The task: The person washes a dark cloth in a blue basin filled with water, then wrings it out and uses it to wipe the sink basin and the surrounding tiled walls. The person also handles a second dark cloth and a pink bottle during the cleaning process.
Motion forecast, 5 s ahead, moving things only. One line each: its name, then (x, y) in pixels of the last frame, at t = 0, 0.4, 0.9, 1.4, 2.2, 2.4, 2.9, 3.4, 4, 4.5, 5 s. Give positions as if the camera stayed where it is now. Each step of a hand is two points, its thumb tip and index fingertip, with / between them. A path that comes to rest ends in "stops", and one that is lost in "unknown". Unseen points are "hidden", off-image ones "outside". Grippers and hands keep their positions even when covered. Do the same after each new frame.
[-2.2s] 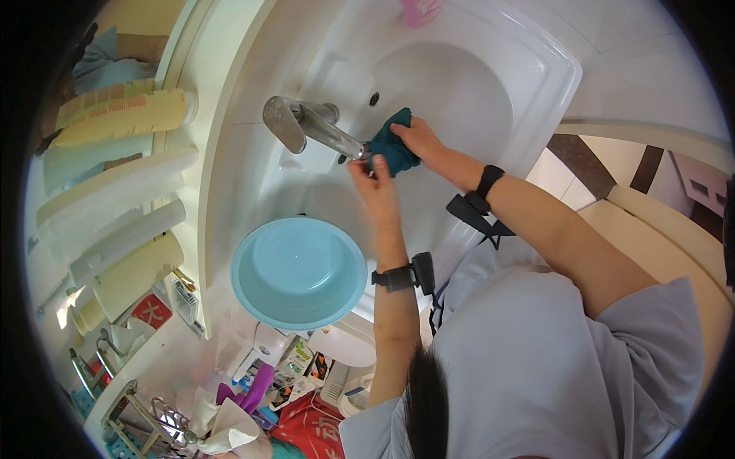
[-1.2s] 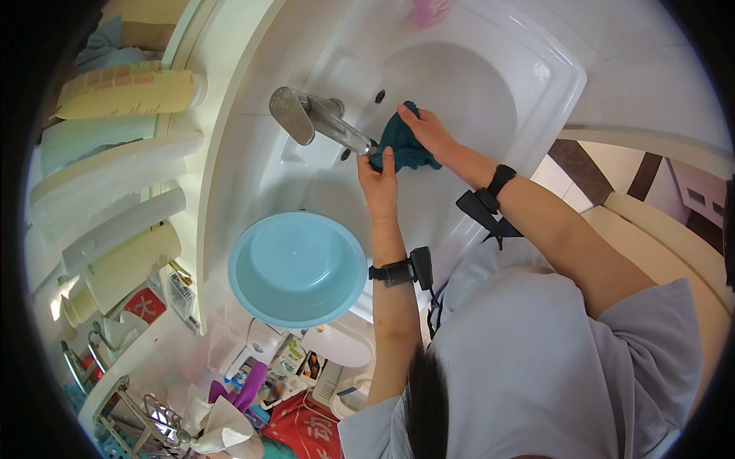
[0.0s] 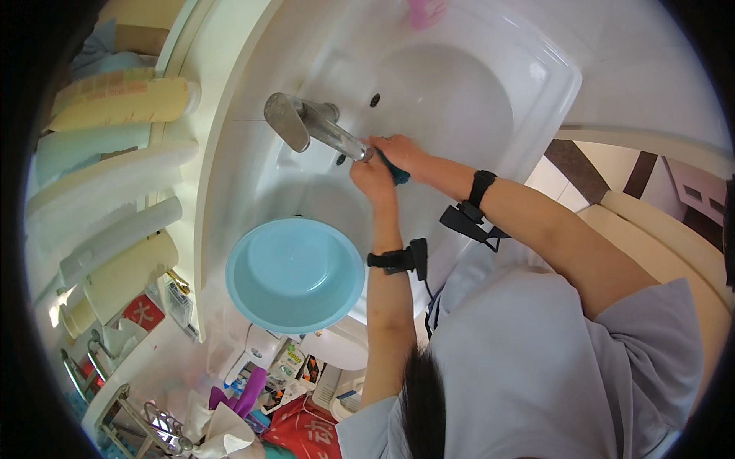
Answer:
teal cloth: (394, 170) (396, 161) (397, 165) (408, 147) (378, 147) (373, 146) (387, 144) (402, 148) (380, 149) (380, 148) (376, 158)
left hand: (369, 142)/(374, 147) (377, 153)/(366, 145) (391, 143)/(388, 153) (416, 150)/(404, 152) (387, 144)/(375, 138) (367, 145)/(374, 144) (356, 153)/(367, 145) (412, 138)/(400, 140) (358, 148)/(357, 142) (348, 155)/(352, 146) (376, 166)/(367, 154)
right hand: (371, 141)/(379, 153) (368, 136)/(362, 140) (395, 142)/(388, 152) (402, 138)/(392, 149) (382, 133)/(373, 139) (377, 132)/(375, 144) (394, 122)/(391, 127) (402, 129)/(393, 136) (375, 105)/(367, 92) (386, 118)/(385, 131) (382, 120)/(363, 145)

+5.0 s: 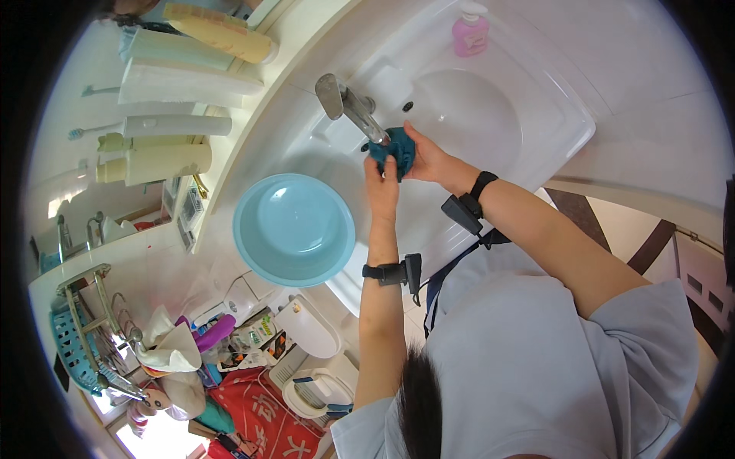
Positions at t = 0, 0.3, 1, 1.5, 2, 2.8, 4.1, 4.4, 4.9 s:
teal cloth: (394, 151) (395, 153) (413, 174) (399, 156) (434, 172) (448, 154) (548, 105) stops
light blue plastic basin: (294, 229) (294, 229) (294, 229) (294, 229) (294, 229) (294, 229) (408, 181) (415, 173) (413, 173)
left hand: (391, 157)/(387, 147) (392, 167)/(385, 148) (397, 176)/(394, 151) (406, 168)/(389, 142) (409, 175)/(413, 147) (448, 175)/(430, 161) (390, 229)/(393, 232) (393, 216)/(395, 220) (328, 207)/(315, 203)
right hand: (408, 122)/(386, 139) (389, 144)/(384, 148) (404, 189)/(400, 178) (409, 160)/(404, 138) (426, 191)/(430, 185) (466, 147)/(454, 135) (446, 142)/(439, 124) (434, 143)/(428, 125) (414, 158)/(410, 142)

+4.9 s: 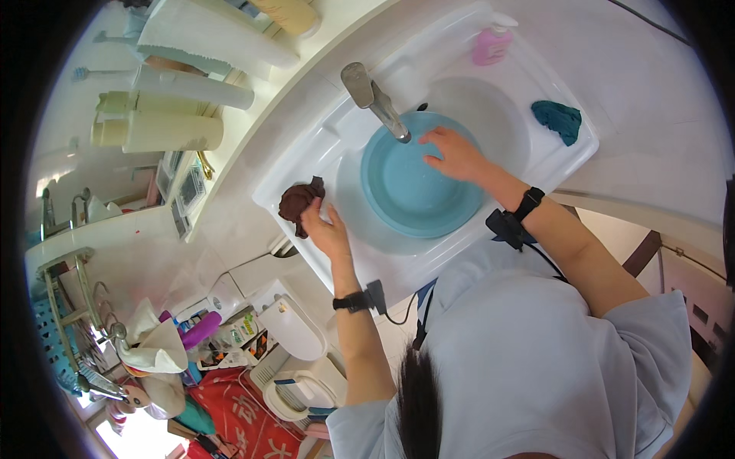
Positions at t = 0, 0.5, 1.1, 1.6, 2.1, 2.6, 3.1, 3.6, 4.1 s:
dark brown cloth: (300, 203) (305, 198) (328, 225) (369, 255) (328, 222) (332, 147) (318, 223) (400, 270) (511, 207)
left hand: (332, 205)/(318, 200) (313, 212)/(294, 198) (330, 231)/(313, 230) (380, 269)/(362, 259) (339, 232)/(317, 222) (336, 158)/(340, 140) (331, 240)/(316, 224) (416, 284)/(403, 270) (517, 220)/(513, 200)
right hand: (426, 160)/(423, 144) (422, 176)/(420, 164) (425, 180)/(423, 173) (446, 175)/(443, 169) (431, 221)/(428, 213) (419, 236)/(417, 227) (411, 233)/(408, 225) (441, 221)/(437, 213) (550, 128)/(551, 109)

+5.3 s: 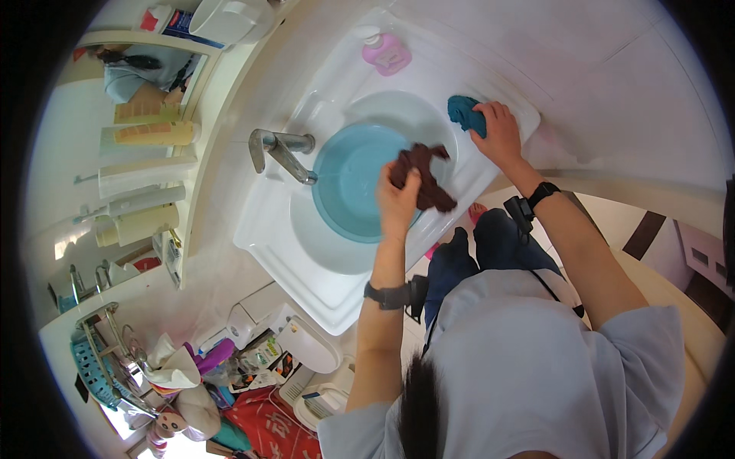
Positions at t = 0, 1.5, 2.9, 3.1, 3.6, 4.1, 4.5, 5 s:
teal cloth: (466, 114) (471, 132) (471, 132) (469, 135) (511, 99) (487, 115) (537, 143) (537, 143)
dark brown cloth: (421, 176) (359, 83) (446, 151) (454, 162) (463, 110) (455, 203) (478, 177) (614, 127)
left hand: (414, 171)/(404, 164) (378, 91)/(358, 78) (449, 168)/(437, 148) (457, 179)/(446, 157) (482, 130)/(477, 106) (459, 228)/(463, 208) (483, 200)/(473, 173) (614, 139)/(587, 94)
right hand: (474, 128)/(478, 108) (428, 74)/(429, 41) (407, 74)/(409, 42) (471, 131)/(457, 104) (520, 117)/(524, 88) (489, 134)/(487, 107) (507, 187)/(498, 170) (634, 167)/(627, 128)

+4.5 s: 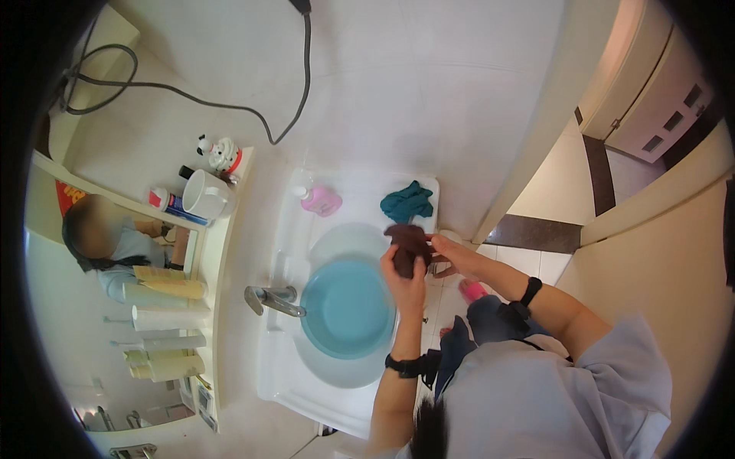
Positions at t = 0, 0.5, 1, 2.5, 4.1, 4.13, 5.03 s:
dark brown cloth: (409, 248) (447, 143) (426, 202) (364, 157) (337, 112) (353, 105) (464, 9)
left hand: (421, 260)/(403, 247) (452, 149)/(423, 141) (430, 205)/(412, 201) (377, 155)/(346, 156) (357, 106)/(334, 107) (376, 102)/(352, 99) (475, 37)/(492, 7)
right hand: (430, 239)/(423, 235) (473, 151)/(455, 135) (436, 176)/(411, 187) (395, 171)/(390, 139) (484, 155)/(478, 140) (485, 155)/(479, 140) (481, 140)/(473, 124)

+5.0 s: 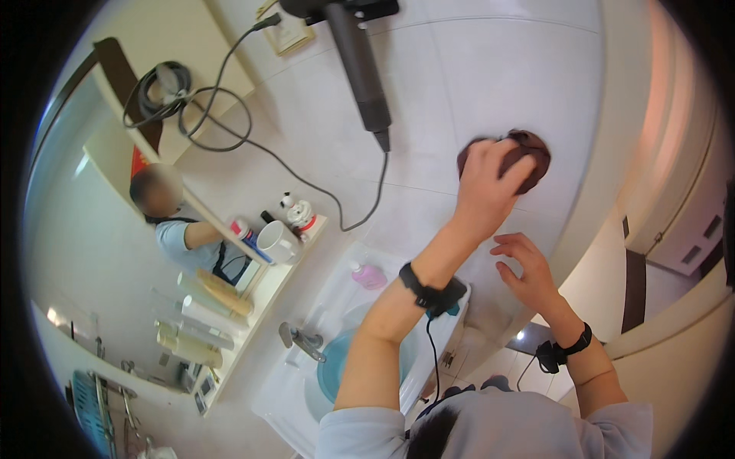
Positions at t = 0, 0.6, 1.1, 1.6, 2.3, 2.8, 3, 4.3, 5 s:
dark brown cloth: (508, 161) (256, 177) (355, 189) (266, 69) (188, 116) (287, 213) (292, 211) (325, 110) (374, 229)
gray power plug with cord: (268, 22) (268, 22) (268, 22) (274, 19) (221, 52) (343, 139) (328, 150) (239, 231) (239, 231)
left hand: (513, 185)/(528, 163) (228, 165)/(220, 167) (355, 175)/(337, 167) (276, 61)/(242, 49) (166, 81)/(159, 83) (269, 187)/(259, 171) (279, 185)/(269, 173) (326, 92)/(301, 87) (372, 220)/(353, 195)
right hand: (503, 266)/(498, 253) (341, 187)/(333, 165) (389, 225)/(391, 227) (290, 66)/(297, 68) (285, 47)/(302, 38) (353, 168)/(374, 167) (351, 158)/(364, 146) (429, 204)/(421, 171) (395, 189)/(387, 200)

